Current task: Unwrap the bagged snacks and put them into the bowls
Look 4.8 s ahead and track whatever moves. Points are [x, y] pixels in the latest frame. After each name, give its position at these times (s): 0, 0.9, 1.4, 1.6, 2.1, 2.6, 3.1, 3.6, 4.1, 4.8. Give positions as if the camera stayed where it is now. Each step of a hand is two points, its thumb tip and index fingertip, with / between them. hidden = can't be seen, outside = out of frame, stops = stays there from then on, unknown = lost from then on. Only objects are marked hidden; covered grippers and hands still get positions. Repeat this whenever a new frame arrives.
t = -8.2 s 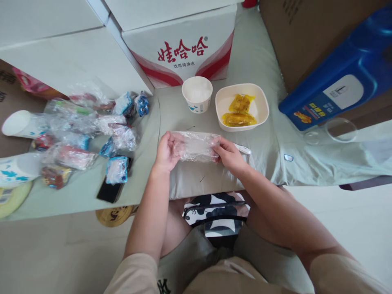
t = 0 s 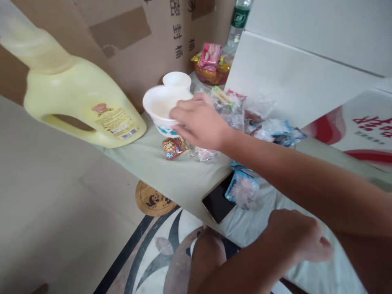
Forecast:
white paper cup with blue print: [165, 110] [356, 163] stops
clear plastic snack wrapping: [244, 191] [229, 182] outside [387, 241] [335, 197] [346, 206] [329, 201] [348, 241] [329, 221] [338, 222]
blue snack packet: [241, 189] [228, 181] outside [390, 236] [334, 195] [346, 206] [329, 201] [358, 210] [322, 208] [328, 218]
white utility knife: [391, 245] [391, 245] [391, 245] [390, 247] [388, 249] outside outside stops
right hand: [177, 124]/[178, 124] [242, 200]/[233, 176] outside outside outside outside outside outside/[382, 249] [379, 272]/[362, 259] outside

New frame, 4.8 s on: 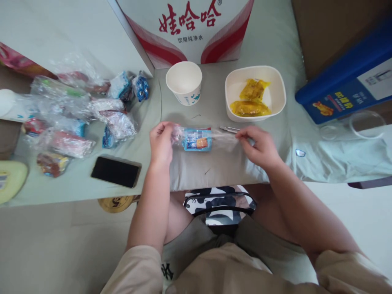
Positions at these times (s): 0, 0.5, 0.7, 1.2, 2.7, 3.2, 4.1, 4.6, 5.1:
clear plastic snack wrapping: [203, 138] [207, 142] [213, 141] [208, 138] [178, 134] [184, 125] [188, 128] [193, 132] [185, 128]
blue snack packet: [197, 140] [205, 142] [213, 141] [208, 137] [221, 126] [252, 101] [238, 95] [238, 95] hidden
blue snack packet: hidden hidden hidden hidden [212, 141] [233, 138] [233, 138] [231, 138] [246, 87]
red and cream snack packet: hidden hidden hidden hidden [247, 122] [291, 102] [237, 85] stops
left hand: [174, 122]/[175, 126] [195, 146]/[194, 140] [194, 153]/[194, 152] [200, 143]/[196, 142] [122, 118]/[128, 138] [155, 119]/[153, 133] [162, 117]/[160, 133] stops
right hand: [242, 139]/[236, 140] [232, 138]/[227, 137] [240, 137]/[234, 136] [214, 152]/[209, 145] [229, 130]/[217, 130] [264, 99]/[263, 94] [253, 118]/[252, 109] [232, 145]/[230, 132] [270, 86]/[279, 67]

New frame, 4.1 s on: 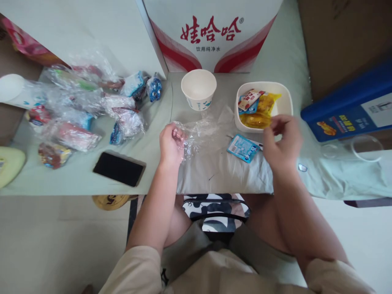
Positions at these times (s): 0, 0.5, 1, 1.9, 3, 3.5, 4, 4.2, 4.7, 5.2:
clear plastic snack wrapping: [199, 133] [203, 137] [196, 133] [207, 166] [216, 149] [217, 146] [211, 150] [209, 151] [206, 154] [203, 154]
blue snack packet: [243, 148] [238, 147] [260, 101] [251, 99] stops
left hand: [175, 119]/[172, 136] [178, 118]/[174, 135] [177, 117]/[173, 133] [191, 125]/[196, 143] [186, 126]/[184, 135] [185, 127]/[183, 135] [183, 123]/[181, 133] [184, 123]/[181, 134] [182, 122]/[180, 134] [180, 120]/[179, 135]
right hand: [263, 130]/[263, 121] [238, 154]/[237, 140] [283, 103]/[292, 86] [222, 162]/[226, 165] [258, 130]/[259, 123] [270, 130]/[262, 118] [232, 147]/[243, 122] [227, 150]/[236, 126] [224, 152]/[228, 133] [223, 153]/[230, 131]

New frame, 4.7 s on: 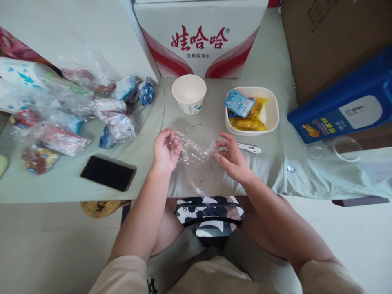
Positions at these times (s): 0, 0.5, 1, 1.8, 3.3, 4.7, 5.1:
clear plastic snack wrapping: [196, 157] [193, 157] [191, 158] [208, 149] [213, 143] [209, 145] [213, 138]
left hand: [172, 125]/[170, 138] [169, 123]/[169, 138] [153, 121]/[161, 143] [174, 125]/[173, 133] [169, 121]/[174, 114] [203, 137]/[201, 136] [204, 143]/[206, 126]
right hand: [214, 155]/[218, 136] [213, 156]/[220, 134] [212, 158]/[211, 144] [246, 137]/[249, 131] [266, 138]/[269, 134] [223, 147]/[220, 140] [227, 142]/[226, 142]

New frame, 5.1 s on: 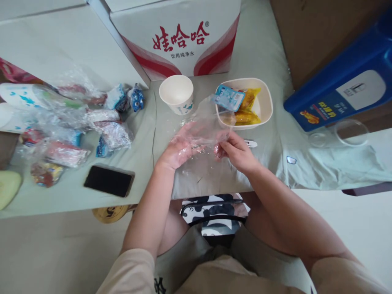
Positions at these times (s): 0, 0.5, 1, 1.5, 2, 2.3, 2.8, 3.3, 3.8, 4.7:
clear plastic snack wrapping: [202, 137] [205, 140] [204, 152] [204, 151] [210, 149] [209, 149] [205, 145] [208, 147] [201, 152] hidden
left hand: [191, 144]/[195, 126] [193, 145]/[183, 141] [176, 136]/[174, 136] [200, 145]/[198, 135] [199, 142]/[196, 137] [195, 147]/[191, 139] [197, 142]/[189, 132] [210, 149]/[203, 141] [203, 152]/[196, 145] [170, 149]/[169, 152]
right hand: [216, 141]/[216, 141] [221, 140]/[221, 143] [218, 139]/[223, 144] [215, 146]/[222, 124] [219, 140]/[218, 140] [228, 144]/[223, 145] [213, 148]/[218, 144] [210, 149]/[208, 146] [205, 157]/[209, 154] unknown

